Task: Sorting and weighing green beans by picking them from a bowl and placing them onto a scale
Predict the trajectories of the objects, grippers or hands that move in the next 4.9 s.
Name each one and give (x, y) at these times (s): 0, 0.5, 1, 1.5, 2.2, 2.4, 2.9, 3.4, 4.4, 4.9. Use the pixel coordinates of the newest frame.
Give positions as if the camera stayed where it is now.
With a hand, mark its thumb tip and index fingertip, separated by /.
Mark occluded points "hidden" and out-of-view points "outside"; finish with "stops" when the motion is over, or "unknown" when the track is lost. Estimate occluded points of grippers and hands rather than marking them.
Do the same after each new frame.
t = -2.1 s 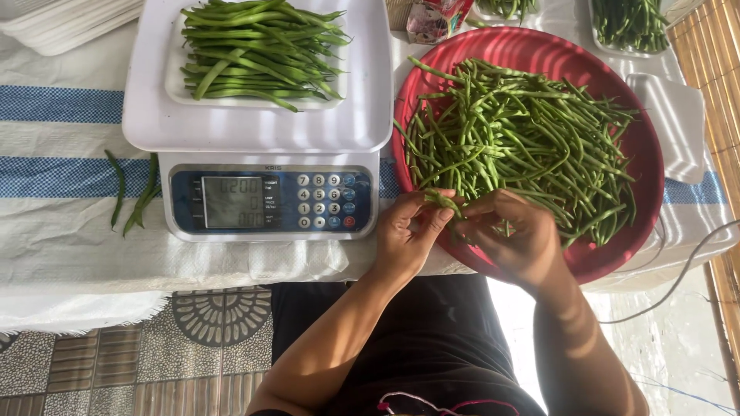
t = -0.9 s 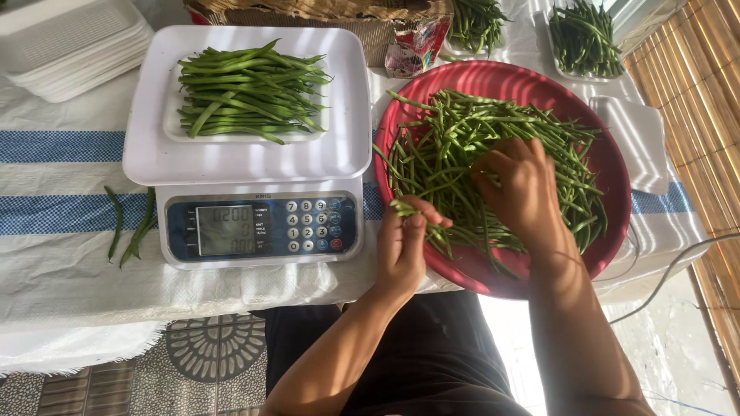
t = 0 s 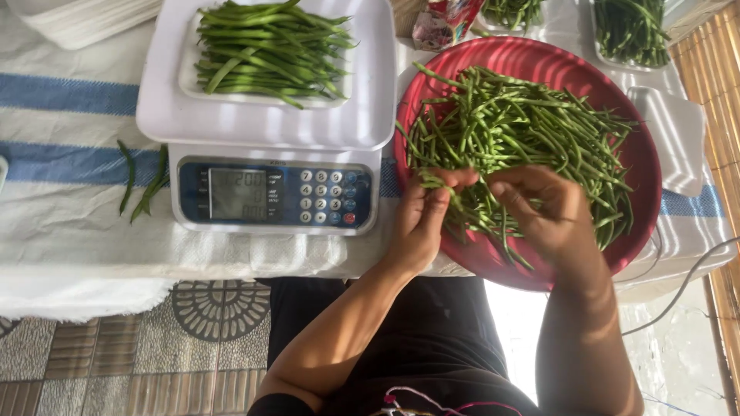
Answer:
white foam tray filled with green beans: (268, 52) (268, 52) (268, 52) (268, 52) (276, 66) (280, 63) (284, 31) outside (8, 96) outside
small bunch of green beans: (437, 187) (434, 228) (500, 173) hidden hidden hidden hidden hidden hidden hidden
left hand: (444, 190)/(456, 184) (432, 239)/(453, 226) (441, 252)/(435, 199) (330, 325)/(334, 315) (352, 316)/(354, 303) (352, 315)/(353, 301) (351, 312)/(353, 299) (340, 299)/(341, 289) (336, 287)/(339, 287) (337, 284)/(340, 291)
right hand: (493, 188)/(487, 181) (456, 243)/(436, 239) (505, 199)/(500, 196) (268, 143)/outside (266, 134)/outside (263, 132)/outside (253, 87)/(239, 2) outside outside outside/(118, 2)

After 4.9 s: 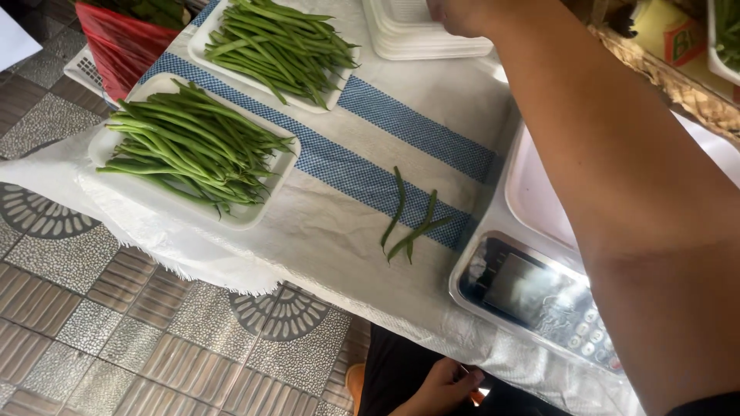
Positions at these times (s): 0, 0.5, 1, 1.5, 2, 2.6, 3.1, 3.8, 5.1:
white foam tray: (425, 9) (619, 39) (610, 171) stops
left hand: (482, 374)/(480, 382) (476, 377)/(472, 379) (468, 383)/(469, 375) (473, 387)/(473, 376) (498, 406)/(497, 392) outside outside outside outside
right hand: (462, 27)/(438, 32) (676, 83)/(680, 66) unknown

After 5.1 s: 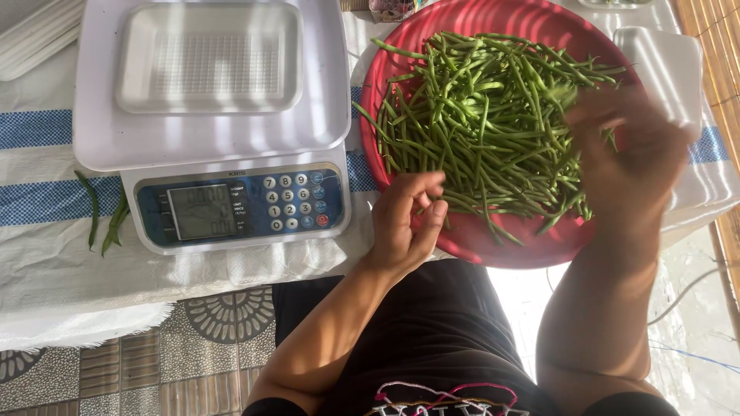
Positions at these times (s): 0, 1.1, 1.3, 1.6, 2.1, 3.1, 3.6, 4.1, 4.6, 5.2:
left hand: (440, 203)/(439, 176) (419, 194)/(418, 180) (421, 197)/(416, 191) (418, 198)/(419, 194) (419, 197)/(423, 191) (418, 190)/(413, 180) (418, 188)/(420, 174) (420, 188)/(422, 171) (419, 187)/(419, 168) (411, 182)/(411, 169)
right hand: (564, 113)/(558, 123) (453, 193)/(451, 179) (434, 212)/(432, 198) (506, 169)/(496, 161) (563, 134)/(565, 125) (423, 188)/(421, 180) (465, 158)/(455, 161) (508, 101)/(507, 101) (493, 131)/(487, 140) (416, 179)/(416, 178)

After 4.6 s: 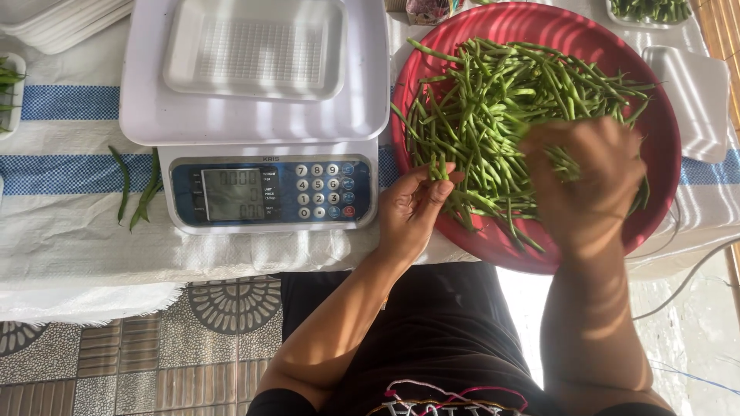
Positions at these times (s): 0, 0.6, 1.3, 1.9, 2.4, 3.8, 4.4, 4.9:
small bunch of green beans: (441, 173) (433, 172) (430, 171) (436, 176) (440, 175) (433, 181) stops
left hand: (448, 185)/(449, 167) (439, 180)/(440, 167) (434, 181)/(433, 164) (442, 184)/(441, 166) (447, 184)/(445, 171) (425, 174)/(423, 145) (419, 176)/(423, 159) (417, 176)/(421, 153)
right hand: (530, 133)/(524, 142) (448, 176)/(450, 175) (522, 171)/(528, 153) (519, 159)/(526, 147) (464, 173)/(466, 164) (465, 207)/(479, 202) (465, 215)/(472, 206) (539, 144)/(542, 133)

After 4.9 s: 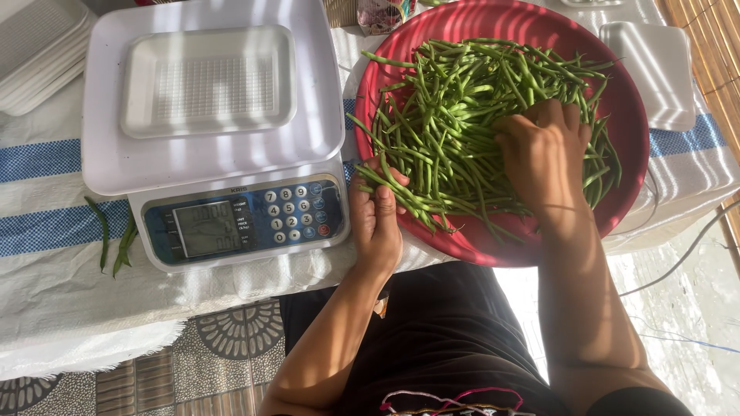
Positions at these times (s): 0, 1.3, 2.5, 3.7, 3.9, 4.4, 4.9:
small bunch of green beans: (398, 193) (403, 167) (398, 162) (424, 227) (377, 239) (188, 47) (196, 89)
left hand: (382, 189)/(383, 166) (405, 162)/(400, 132) (396, 164)/(397, 134) (441, 246)/(456, 236) (396, 264)/(371, 191) (365, 311)/(363, 296) (359, 303)/(359, 287)
right hand: (503, 139)/(503, 127) (502, 153)/(499, 132) (437, 188)/(452, 181) (430, 264)/(423, 271) (376, 268)/(379, 271) (217, 66)/(229, 48) (204, 101)/(198, 49)

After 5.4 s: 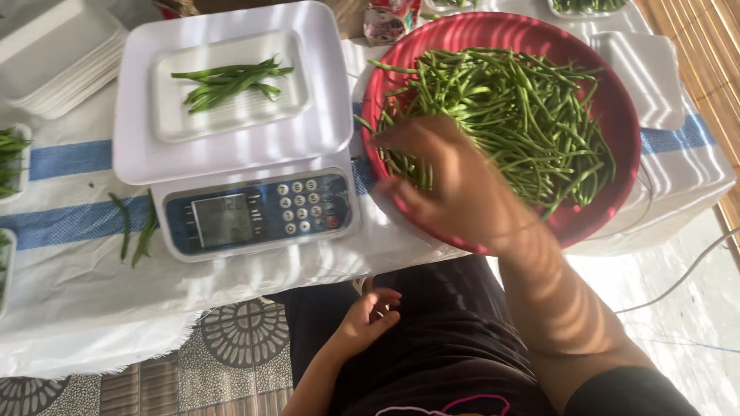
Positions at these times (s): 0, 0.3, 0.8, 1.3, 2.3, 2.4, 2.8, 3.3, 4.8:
small bunch of green beans: hidden hidden hidden hidden hidden hidden (478, 142) (405, 139) (413, 155)
left hand: (396, 314)/(398, 296) (419, 310)/(432, 291) (404, 287)/(416, 264) (398, 286)/(416, 264) (425, 180)/(428, 179) (421, 177)/(427, 175) (445, 158)/(461, 175) (426, 157)/(440, 153) (416, 156)/(421, 150)
right hand: (383, 180)/(380, 136) (486, 160)/(503, 97) (499, 134)/(488, 90) (518, 80)/(532, 39) (500, 162)/(498, 158) (504, 150)/(500, 150) (514, 109)/(496, 115) (473, 156)/(477, 150) (506, 80)/(514, 67)

